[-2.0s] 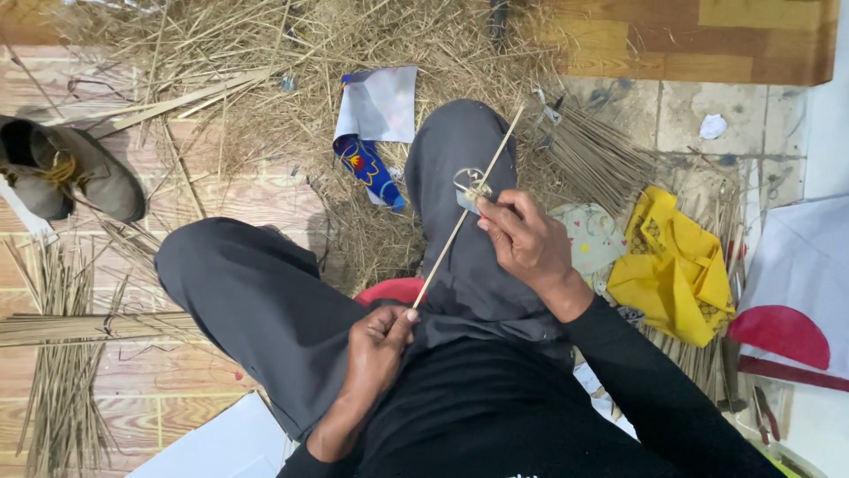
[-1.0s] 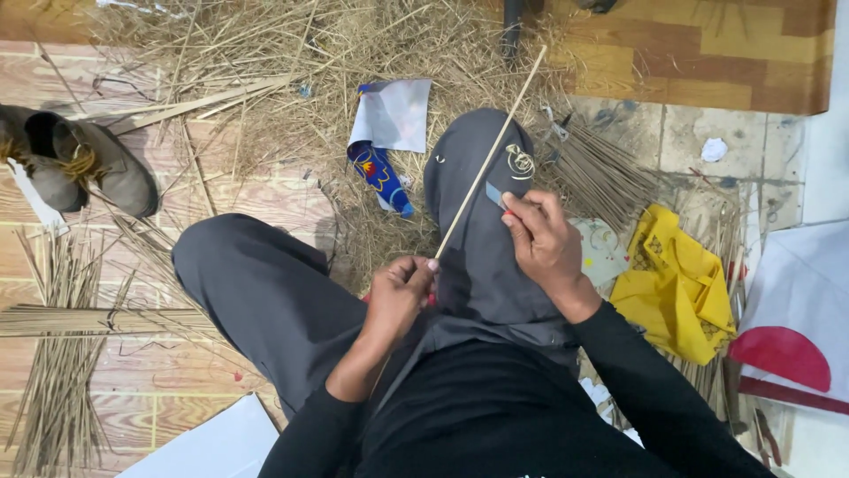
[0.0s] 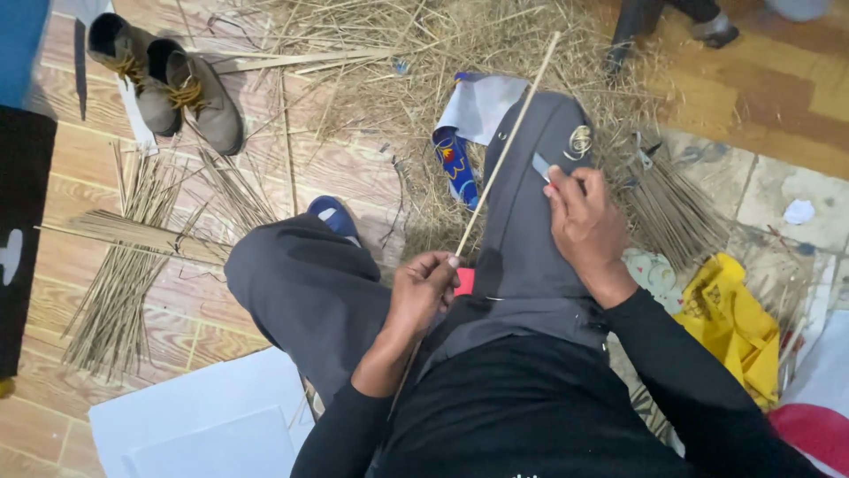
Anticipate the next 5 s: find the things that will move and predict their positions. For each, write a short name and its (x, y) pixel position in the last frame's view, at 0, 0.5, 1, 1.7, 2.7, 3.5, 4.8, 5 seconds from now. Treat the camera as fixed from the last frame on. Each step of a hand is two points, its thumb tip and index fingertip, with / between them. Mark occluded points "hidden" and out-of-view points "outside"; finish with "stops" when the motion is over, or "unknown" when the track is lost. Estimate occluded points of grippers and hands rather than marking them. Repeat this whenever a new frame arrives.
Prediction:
thin bamboo stick: (488, 186) (491, 159) (522, 179) (493, 226) (545, 188) (493, 267) (513, 258) (499, 275)
red utility knife: (552, 179) (529, 211) (516, 213) (519, 216) (531, 226) (542, 229) (555, 227) (553, 228)
left hand: (452, 262)/(456, 262) (462, 218)/(464, 222) (486, 241)/(486, 249) (453, 294)/(456, 302) (502, 246)/(503, 254) (447, 334)/(451, 343) (473, 306)/(478, 311) (460, 325)/(464, 328)
right hand: (548, 189)/(552, 171) (528, 221)/(523, 196) (517, 222)/(512, 204) (520, 227)/(515, 208) (533, 236)/(527, 216) (544, 235)/(543, 214) (554, 237)/(554, 216) (553, 239)/(556, 216)

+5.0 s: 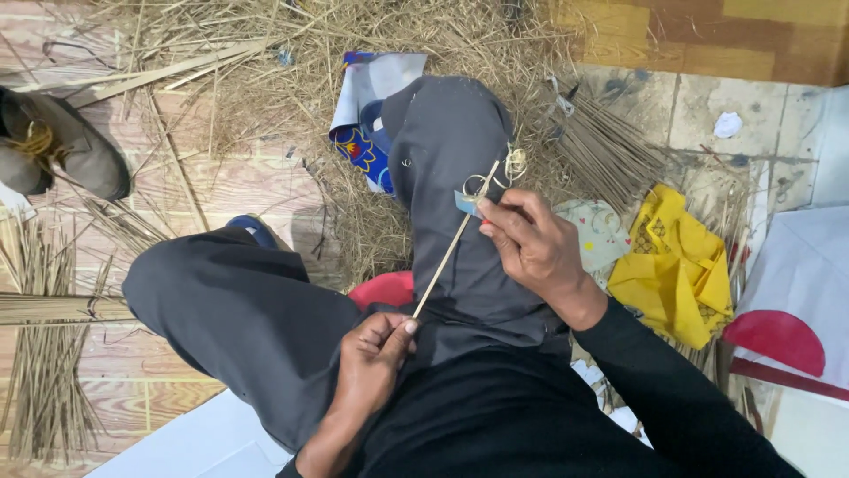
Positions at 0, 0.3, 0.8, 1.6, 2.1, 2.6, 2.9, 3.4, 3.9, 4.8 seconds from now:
thin bamboo stick: (442, 266) (431, 289) (423, 299) (498, 198) (498, 199) (498, 211) (496, 211) (498, 198) (484, 166) (476, 188)
red utility knife: (482, 214) (481, 213) (479, 213) (535, 205) (533, 202) (538, 203) (546, 197) (552, 189) (486, 224) (532, 155)
left hand: (410, 327)/(416, 329) (399, 351)/(405, 355) (394, 362)/(399, 367) (450, 272)/(448, 265) (458, 273)/(454, 267) (461, 277)/(455, 272) (456, 278)/(450, 274) (458, 263)/(459, 265) (454, 224)/(458, 232) (449, 244)/(452, 251)
right hand: (485, 223)/(481, 201) (485, 223)/(480, 202) (481, 223)/(478, 200) (502, 211)/(490, 190) (504, 205)/(492, 198) (511, 212)/(496, 200) (513, 202)/(503, 192) (521, 179)/(513, 178) (487, 229)/(473, 205) (533, 163)/(524, 143)

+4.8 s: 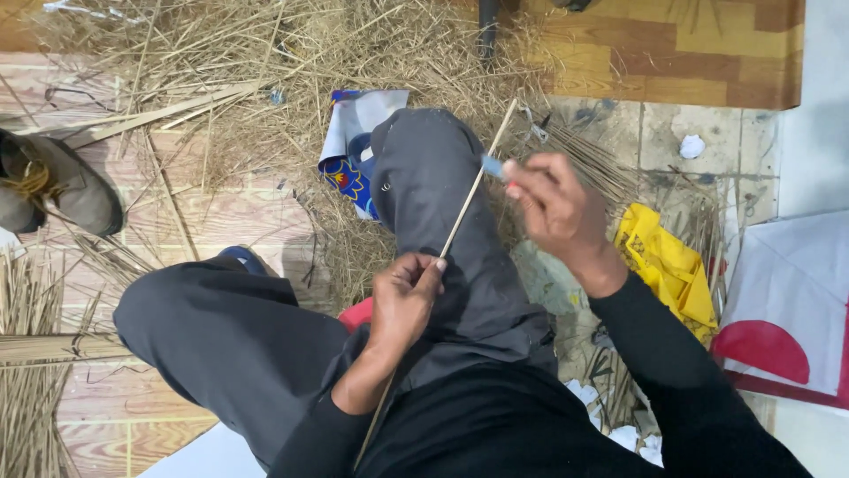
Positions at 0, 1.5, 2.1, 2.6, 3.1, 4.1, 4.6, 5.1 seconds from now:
thin bamboo stick: (463, 212) (470, 189) (477, 180) (476, 190) (472, 186) (462, 201) (453, 215) (428, 247)
red utility knife: (511, 179) (470, 227) (468, 215) (458, 225) (463, 220) (472, 215) (482, 207) (481, 209)
left hand: (440, 266)/(443, 272) (447, 234)/(449, 242) (446, 222)/(445, 228) (440, 229)/(440, 237) (441, 225)/(442, 231) (428, 243)/(430, 249) (422, 255)/(423, 259) (394, 291)/(398, 296)
right hand: (512, 187)/(503, 168) (472, 236)/(465, 215) (469, 225)/(461, 202) (461, 234)/(453, 212) (465, 227)/(458, 210) (473, 221)/(469, 206) (478, 216)/(476, 202) (479, 218)/(477, 201)

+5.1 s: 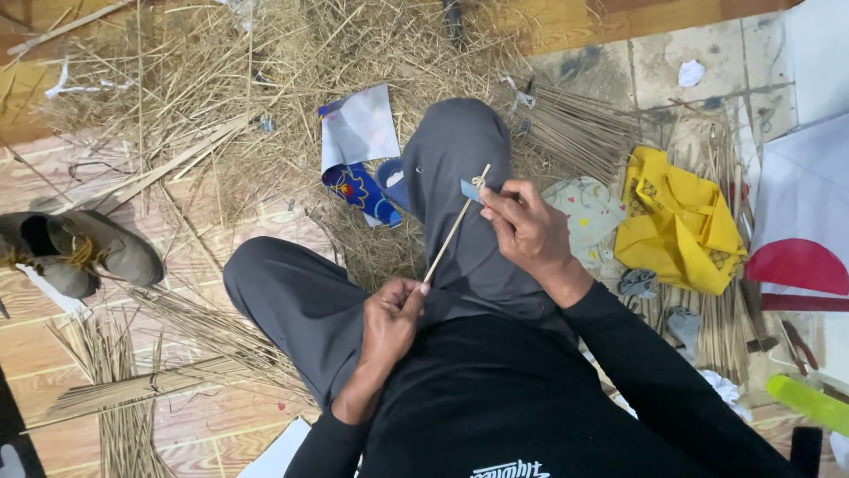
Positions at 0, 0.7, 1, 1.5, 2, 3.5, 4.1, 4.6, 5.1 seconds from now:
thin bamboo stick: (446, 243) (296, 263) (293, 266) (295, 264) (295, 273) (293, 238) (293, 240) (296, 241) (307, 241)
red utility knife: (484, 202) (508, 206) (388, 188) (347, 190) (339, 163) (414, 252) (461, 290) (479, 169) (502, 125)
blue patterned cloth with white back: (358, 153) (358, 153) (358, 153) (358, 153) (354, 135) (413, 163) (448, 227) (445, 237) (449, 235)
left hand: (423, 290)/(427, 293) (310, 306)/(316, 306) (307, 307)/(313, 307) (302, 303)/(310, 303) (302, 314)/(308, 312) (302, 276)/(309, 276) (302, 280)/(308, 279) (303, 280)/(310, 279) (310, 278)/(316, 278)
right hand: (484, 210)/(479, 195) (465, 207)/(474, 178) (360, 180)/(362, 178) (327, 186)/(328, 179) (326, 157)/(325, 155) (422, 242)/(403, 237) (467, 294)/(460, 287) (463, 185)/(463, 152) (462, 131)/(468, 123)

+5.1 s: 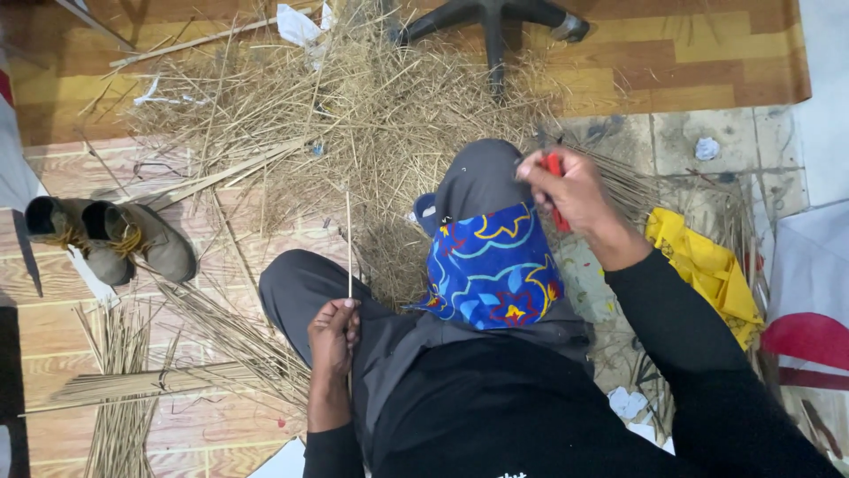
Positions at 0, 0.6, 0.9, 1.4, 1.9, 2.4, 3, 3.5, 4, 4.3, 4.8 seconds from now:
thin bamboo stick: (350, 264) (417, 236) (419, 243) (452, 216) (455, 221) (460, 224) (461, 224) (461, 223) (463, 222) (464, 223) (468, 215)
red utility knife: (553, 173) (524, 222) (518, 216) (501, 234) (487, 255) (495, 251) (498, 249) (497, 247) (499, 245) (499, 244) (500, 235)
blue patterned cloth with white back: (494, 268) (490, 269) (485, 263) (460, 261) stops
left hand: (348, 300)/(353, 301) (404, 276)/(405, 281) (407, 283)/(409, 287) (438, 259)/(441, 265) (445, 265)/(447, 269) (447, 268)/(450, 274) (450, 268)/(454, 273) (450, 267)/(454, 274) (451, 266)/(455, 273) (452, 266)/(456, 274) (455, 259)/(458, 266)
right hand: (516, 174)/(521, 168) (509, 225)/(513, 215) (504, 215)/(509, 207) (473, 233)/(484, 216) (464, 246)/(469, 240) (466, 245)/(473, 236) (467, 244)/(476, 234) (465, 243)/(474, 233) (466, 240)/(475, 232) (466, 240)/(477, 231) (482, 242)/(481, 215)

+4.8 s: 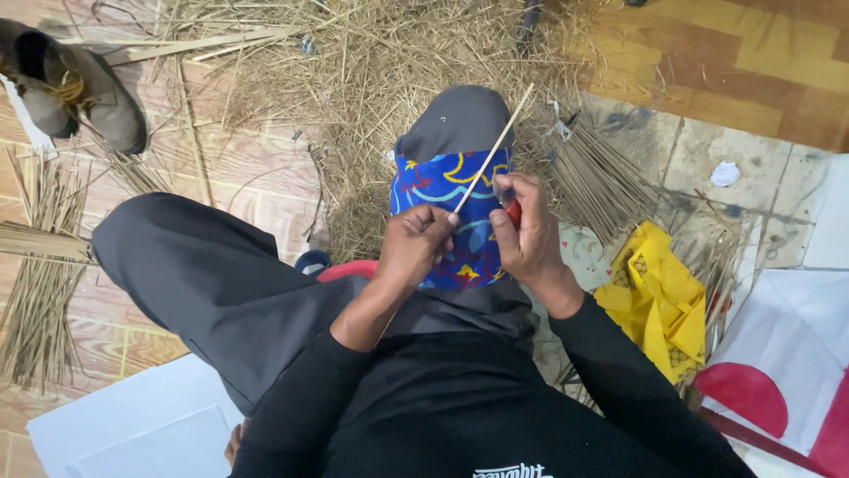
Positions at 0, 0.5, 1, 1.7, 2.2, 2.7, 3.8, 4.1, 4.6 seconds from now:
thin bamboo stick: (479, 174) (491, 177) (497, 178) (496, 179) (435, 246) (378, 242) (495, 243) (495, 233) (503, 170)
red utility knife: (512, 210) (534, 231) (489, 228) (488, 221) (487, 219) (501, 218) (548, 245) (544, 229) (498, 214)
left hand: (451, 219)/(452, 226) (458, 219)/(460, 224) (460, 220)/(462, 227) (463, 218)/(465, 225) (406, 282)/(408, 290) (356, 293)/(362, 297) (436, 273)/(433, 260) (447, 274)/(447, 270) (468, 214)/(467, 221)
right hand: (491, 212)/(498, 181) (523, 233)/(530, 209) (484, 239)/(483, 219) (482, 229)/(479, 217) (482, 226)/(481, 211) (492, 223)/(497, 202) (520, 239)/(511, 225) (514, 220)/(508, 212) (496, 224)/(496, 203)

